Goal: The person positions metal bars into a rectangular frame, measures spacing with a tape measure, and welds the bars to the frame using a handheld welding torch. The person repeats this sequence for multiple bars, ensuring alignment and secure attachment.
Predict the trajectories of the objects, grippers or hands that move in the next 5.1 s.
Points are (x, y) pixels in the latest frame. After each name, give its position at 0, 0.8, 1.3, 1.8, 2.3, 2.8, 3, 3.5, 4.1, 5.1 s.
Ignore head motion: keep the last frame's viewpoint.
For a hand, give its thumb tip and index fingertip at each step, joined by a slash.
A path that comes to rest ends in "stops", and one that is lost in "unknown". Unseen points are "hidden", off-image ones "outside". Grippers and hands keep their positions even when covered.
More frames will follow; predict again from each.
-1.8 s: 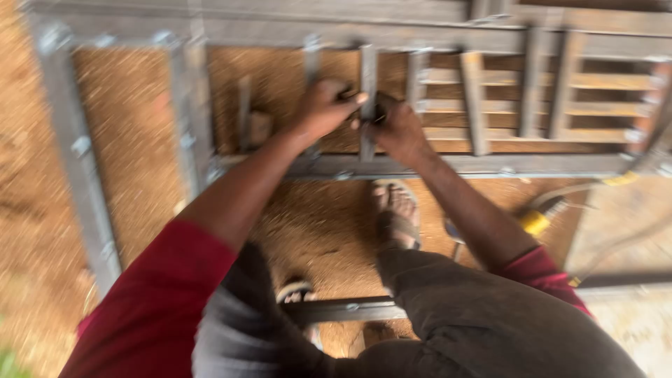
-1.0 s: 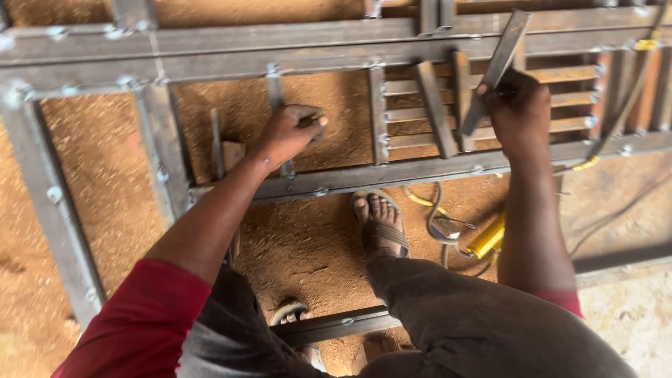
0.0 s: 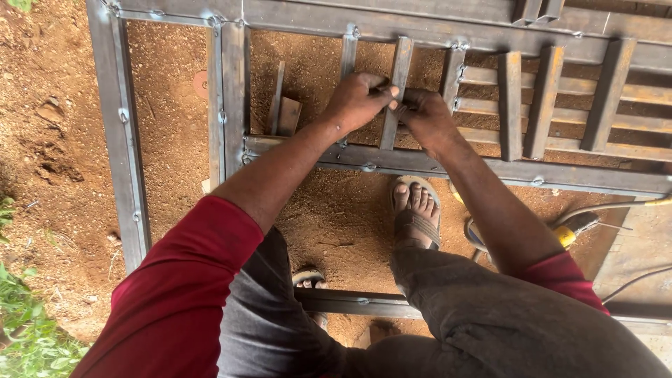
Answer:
short square steel bar: (395, 93) (393, 99) (596, 82) (567, 101) stops
short square steel bar: (607, 96) (607, 96) (607, 96) (632, 72) (394, 96) (390, 92) (388, 90) (387, 92) (389, 91) (385, 96)
left hand: (396, 95)/(389, 99) (396, 96)/(388, 108) (393, 99)/(395, 94) (389, 100)/(391, 91) (388, 91)/(378, 105) (390, 91)/(384, 83) (389, 89)/(384, 82) (389, 94)/(388, 84) (394, 91)/(387, 93) (391, 95)/(385, 98)
right hand: (390, 108)/(389, 102) (389, 110)/(387, 107) (583, 107)/(585, 101) (584, 96)/(588, 96) (391, 103)/(401, 97) (388, 105)/(401, 90) (389, 108)/(397, 94) (388, 112)/(394, 98) (391, 111)/(389, 95) (393, 115)/(385, 101)

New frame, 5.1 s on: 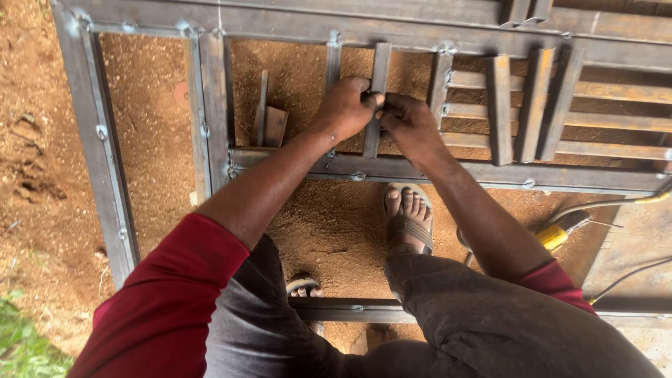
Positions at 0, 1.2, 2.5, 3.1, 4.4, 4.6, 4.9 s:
short square steel bar: (376, 100) (613, 104) stops
short rusty square steel bar: hidden hidden outside outside (403, 57) (381, 88) (382, 94)
left hand: (381, 100)/(375, 102) (336, 93)/(323, 73) (336, 90)/(318, 95) (333, 91)/(319, 93) (343, 90)/(325, 91) stops
right hand: (384, 120)/(375, 105) (632, 32)/(649, 19) outside outside (390, 75)/(411, 42) (381, 97)/(391, 68) (369, 105)/(391, 78)

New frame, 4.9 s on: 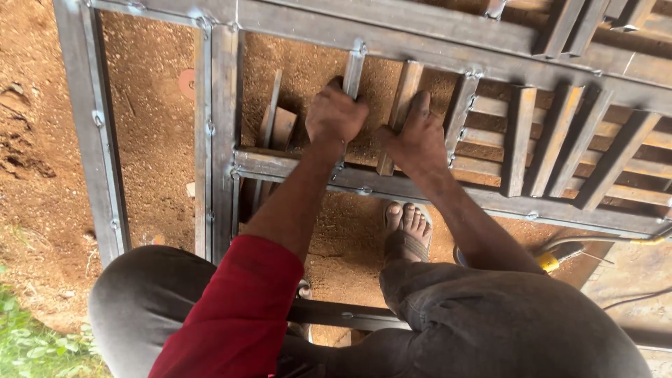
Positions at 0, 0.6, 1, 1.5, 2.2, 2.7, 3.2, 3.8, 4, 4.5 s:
short rusty square steel bar: (399, 118) (398, 120) (396, 119) (421, 128) (567, 230) outside outside outside (617, 257) (391, 145)
blue and silver tape measure: (460, 255) (460, 255) (460, 255) (460, 255) (460, 255) (460, 255) (460, 255) (460, 255) (460, 255) (470, 241)
left hand: (362, 102)/(334, 103) (365, 101)/(328, 98) (367, 101)/(337, 106) (372, 104)/(342, 99) (571, 206)/(543, 203) (382, 163)/(383, 146) (362, 122)/(366, 108) (372, 139)/(373, 129) (417, 198)/(412, 195) (400, 157)/(400, 130)
right hand: (385, 127)/(410, 102) (389, 135)/(411, 110) (388, 133)/(410, 107) (399, 137)/(417, 122) (540, 256)/(571, 225) outside (659, 284)/outside outside (582, 252)/(613, 232) (484, 236)/(488, 225)

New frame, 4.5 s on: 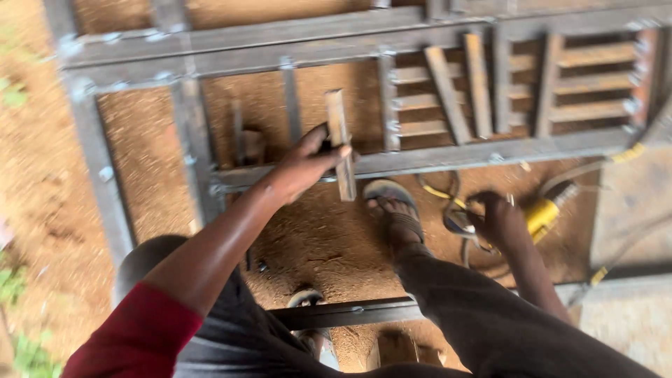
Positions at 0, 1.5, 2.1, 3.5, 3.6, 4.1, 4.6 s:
short rusty square steel bar: (340, 145) (338, 176) (320, 109) stops
blue and silver tape measure: (462, 220) (387, 195) (461, 152) (366, 75) (364, 76) (361, 71) (359, 73)
left hand: (347, 151)/(347, 132) (353, 193)/(352, 169) (333, 114)/(330, 110) (336, 107)/(338, 108) (336, 107)/(339, 108) (332, 107)/(333, 101) (334, 107)/(332, 105)
right hand: (469, 210)/(469, 198) (385, 208)/(378, 184) (456, 159)/(440, 136) (382, 97)/(362, 69) (379, 94)/(358, 69) stops

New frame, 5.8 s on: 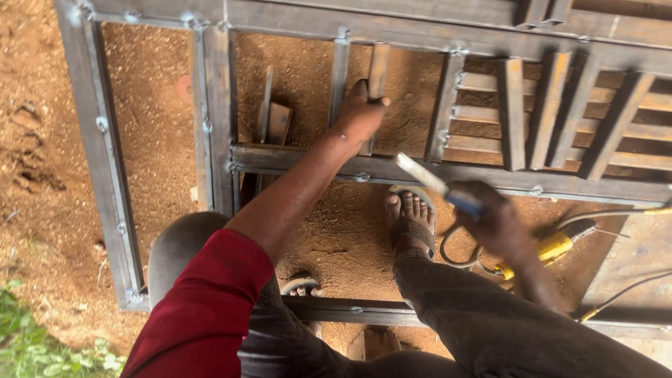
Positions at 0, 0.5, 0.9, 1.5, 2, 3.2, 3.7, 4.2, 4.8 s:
short rusty square steel bar: (373, 99) (380, 101) (378, 102) (376, 102) (373, 98) (371, 121) (371, 113) (374, 91) (378, 90)
blue and silver tape measure: (465, 202) (469, 255) stops
yellow welding electrode holder: (548, 248) (548, 248) (565, 256) (513, 191) (443, 132) (452, 140) (451, 130) (595, 210) (593, 262)
left hand: (386, 101)/(381, 96) (387, 106)/(381, 100) (386, 104)/(381, 99) (386, 98)/(381, 96) (382, 99)/(376, 89) (387, 91)/(368, 87) (385, 90)/(372, 86) stops
right hand: (453, 211)/(451, 188) (437, 238)/(443, 217) (437, 221)/(443, 200) (499, 224)/(531, 182) (413, 161)/(460, 102) (410, 160)/(462, 98) (409, 155)/(462, 93) (528, 225)/(584, 205) (460, 226)/(471, 203)

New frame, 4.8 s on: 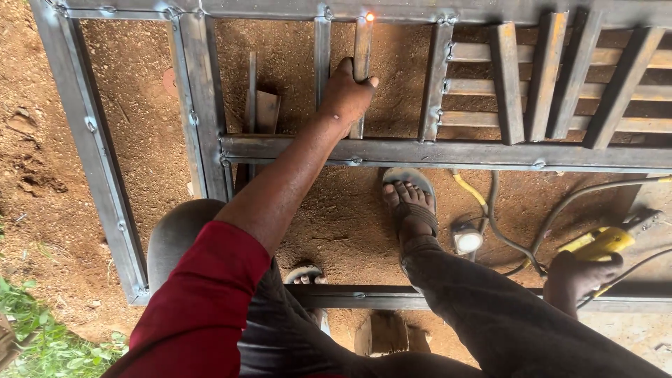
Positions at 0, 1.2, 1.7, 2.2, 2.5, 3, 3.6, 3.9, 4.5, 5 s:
short rusty square steel bar: (360, 76) (344, 69) (344, 69) (358, 70) (359, 72) (361, 77) (365, 78) (361, 67) (363, 83) (365, 76)
blue and silver tape measure: (466, 237) (446, 183) (454, 148) (430, 125) (426, 124) (425, 127) (427, 125) (424, 118) (436, 42) (431, 33)
yellow welding electrode holder: (603, 244) (583, 222) stops
left hand: (377, 81)/(365, 77) (417, 151)/(416, 134) (343, 109)/(345, 98) (338, 84)/(333, 80) (335, 84)/(332, 83) (335, 93)/(337, 89) (356, 90)/(350, 85) (367, 80)/(341, 69) (357, 93)/(313, 70) (378, 95)/(336, 83)
right hand: (462, 214)/(472, 190) (441, 205)/(437, 161) (447, 153)/(421, 137) (429, 136)/(410, 115) (423, 140)/(407, 119) (421, 143)/(413, 124) (424, 138)/(409, 117) (421, 134)/(407, 114) (463, 65)/(419, 44) (457, 56)/(414, 32)

